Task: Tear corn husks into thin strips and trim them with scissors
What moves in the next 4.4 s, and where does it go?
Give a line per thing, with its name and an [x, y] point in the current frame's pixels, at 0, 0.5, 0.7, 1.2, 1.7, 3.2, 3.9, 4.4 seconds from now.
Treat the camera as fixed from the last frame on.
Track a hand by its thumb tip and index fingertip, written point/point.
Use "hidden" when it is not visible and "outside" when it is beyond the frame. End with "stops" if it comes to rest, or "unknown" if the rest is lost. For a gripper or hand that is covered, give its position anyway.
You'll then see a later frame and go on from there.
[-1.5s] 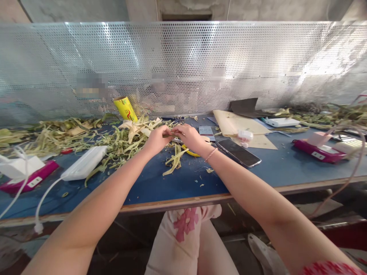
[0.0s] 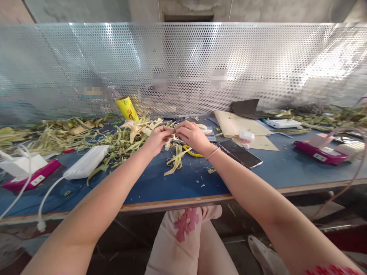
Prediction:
left hand: [175, 132]/[170, 132] [174, 135]/[171, 129] [175, 134]/[173, 131] [176, 136]/[174, 131] [176, 138]/[175, 131] [179, 137]/[177, 135] [178, 134]/[174, 134] [176, 134]/[171, 133]

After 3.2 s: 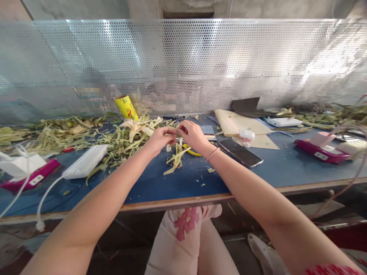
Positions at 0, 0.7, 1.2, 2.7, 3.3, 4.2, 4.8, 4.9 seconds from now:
left hand: [179, 136]/[177, 134] [178, 133]/[174, 133] [176, 133]/[171, 132] [170, 142]/[170, 143] [169, 142]/[171, 144] [171, 143]/[170, 144] [168, 141]/[170, 143] [167, 141]/[169, 143]
right hand: [180, 130]/[179, 132] [178, 132]/[172, 134] [179, 132]/[175, 134] [181, 141]/[177, 143] [179, 143]/[177, 144] [182, 144]/[180, 147] [186, 149]/[183, 152] [185, 148]/[182, 151]

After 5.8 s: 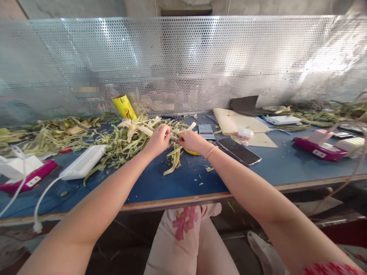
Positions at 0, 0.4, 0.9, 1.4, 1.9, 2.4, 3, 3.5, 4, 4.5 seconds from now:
left hand: [168, 134]/[168, 136] [170, 139]/[170, 140] [169, 136]/[167, 140] [167, 138]/[169, 140] [168, 140]/[170, 143] [172, 137]/[168, 141] [178, 140]/[175, 140] [177, 141]/[177, 138] [179, 141]/[177, 138] [176, 138]/[176, 139]
right hand: [177, 141]/[181, 144] [179, 144]/[182, 148] [179, 144]/[182, 149] [177, 146]/[180, 151] [177, 148]/[182, 155] [177, 137]/[177, 141] [179, 136]/[176, 139] stops

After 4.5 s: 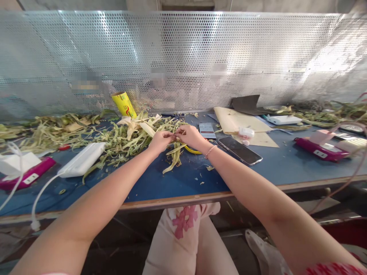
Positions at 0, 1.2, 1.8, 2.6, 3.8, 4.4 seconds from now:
pale corn husk strips: [175, 137] [175, 137] [175, 137] [175, 138] [180, 146] [180, 143]

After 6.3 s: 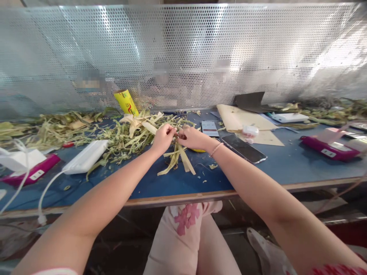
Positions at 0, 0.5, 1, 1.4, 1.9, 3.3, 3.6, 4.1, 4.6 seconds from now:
pale corn husk strips: [179, 147] [180, 146] [168, 137] [177, 142] [177, 142] [171, 130] [172, 128] [177, 122] [180, 136]
right hand: [178, 139]/[183, 142] [178, 138]/[183, 141] [175, 139]/[181, 142] [175, 134]/[180, 138] [175, 133]/[176, 138] [184, 121]/[187, 125] [191, 112]/[193, 115] [198, 109]/[201, 114] [198, 108]/[199, 112]

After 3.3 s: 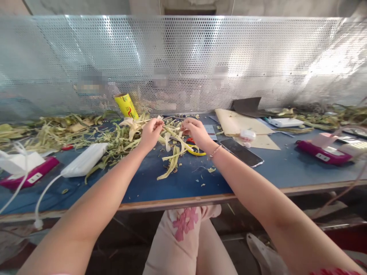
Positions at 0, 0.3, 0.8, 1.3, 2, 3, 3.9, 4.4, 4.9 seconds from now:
pale corn husk strips: [171, 134] [173, 132] [177, 125] [180, 139] [163, 114] [153, 116] [147, 117] stops
yellow and red scissors: [189, 145] [189, 145] [189, 145] [189, 145] [188, 143] [189, 127] [181, 135] stops
left hand: [162, 126]/[163, 125] [162, 128]/[164, 127] [165, 132]/[162, 135] [165, 145]/[161, 147] [165, 130]/[164, 128] [155, 124]/[160, 123] [152, 124]/[155, 125] [155, 125]/[157, 126] [155, 124]/[157, 126]
right hand: [184, 125]/[186, 129] [191, 116]/[193, 120] [197, 113]/[201, 118] [198, 112]/[199, 116] [195, 148]/[194, 146] [193, 134]/[193, 131] [176, 140]/[185, 139] stops

